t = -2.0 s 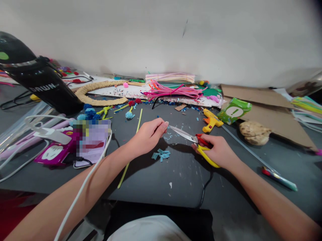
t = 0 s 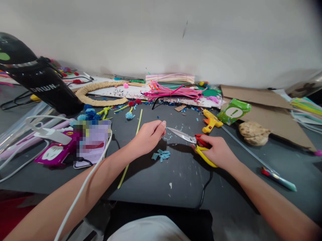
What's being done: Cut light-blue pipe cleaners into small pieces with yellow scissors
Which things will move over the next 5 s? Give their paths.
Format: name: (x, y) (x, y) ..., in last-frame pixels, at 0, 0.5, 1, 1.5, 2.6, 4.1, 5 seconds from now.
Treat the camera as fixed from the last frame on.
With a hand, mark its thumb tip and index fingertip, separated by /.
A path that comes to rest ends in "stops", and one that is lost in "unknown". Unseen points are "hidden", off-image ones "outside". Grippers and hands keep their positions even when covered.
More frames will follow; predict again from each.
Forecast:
yellow and red handled scissors: (193, 141) (197, 137) (197, 137) (198, 137) (199, 137) (194, 139) (194, 140)
short light-blue pipe cleaner piece: (166, 127) (158, 124) hidden hidden hidden hidden hidden
short light-blue pipe cleaner piece: hidden hidden hidden (162, 151) (165, 134) (166, 128) (167, 128)
left hand: (168, 123)/(161, 136) (160, 122)/(155, 129) (158, 120)/(152, 128) (160, 149)/(164, 150) (164, 134)/(163, 136) (164, 129)/(165, 130) (164, 128)/(165, 130)
right hand: (196, 148)/(205, 150) (195, 145)/(206, 148) (195, 145)/(206, 148) (196, 146)/(206, 146) (199, 146)/(205, 142) (193, 147)/(204, 148) (193, 147)/(206, 149)

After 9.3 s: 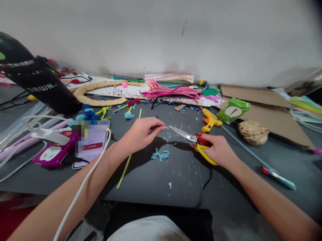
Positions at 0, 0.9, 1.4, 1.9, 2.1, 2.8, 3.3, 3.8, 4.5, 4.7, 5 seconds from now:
short light-blue pipe cleaner piece: (168, 127) (167, 127) (167, 127) (167, 127) (167, 126) (167, 127) (166, 127) (166, 126) (153, 122) hidden hidden
left hand: (164, 128)/(164, 130) (164, 128)/(163, 132) (164, 128)/(163, 133) (164, 128)/(163, 132) (164, 128)/(164, 132) (165, 128)/(163, 133) (164, 127)/(162, 133) (164, 127)/(162, 134) (153, 124)/(149, 127) (156, 143)/(158, 143) (154, 149)/(158, 151)
right hand: (194, 146)/(206, 148) (195, 146)/(206, 149) (195, 147)/(205, 148) (195, 148)/(206, 148) (194, 147)/(206, 148) (196, 147)/(206, 148) (195, 147)/(206, 147) (195, 146)/(200, 146) (196, 144)/(207, 146) stops

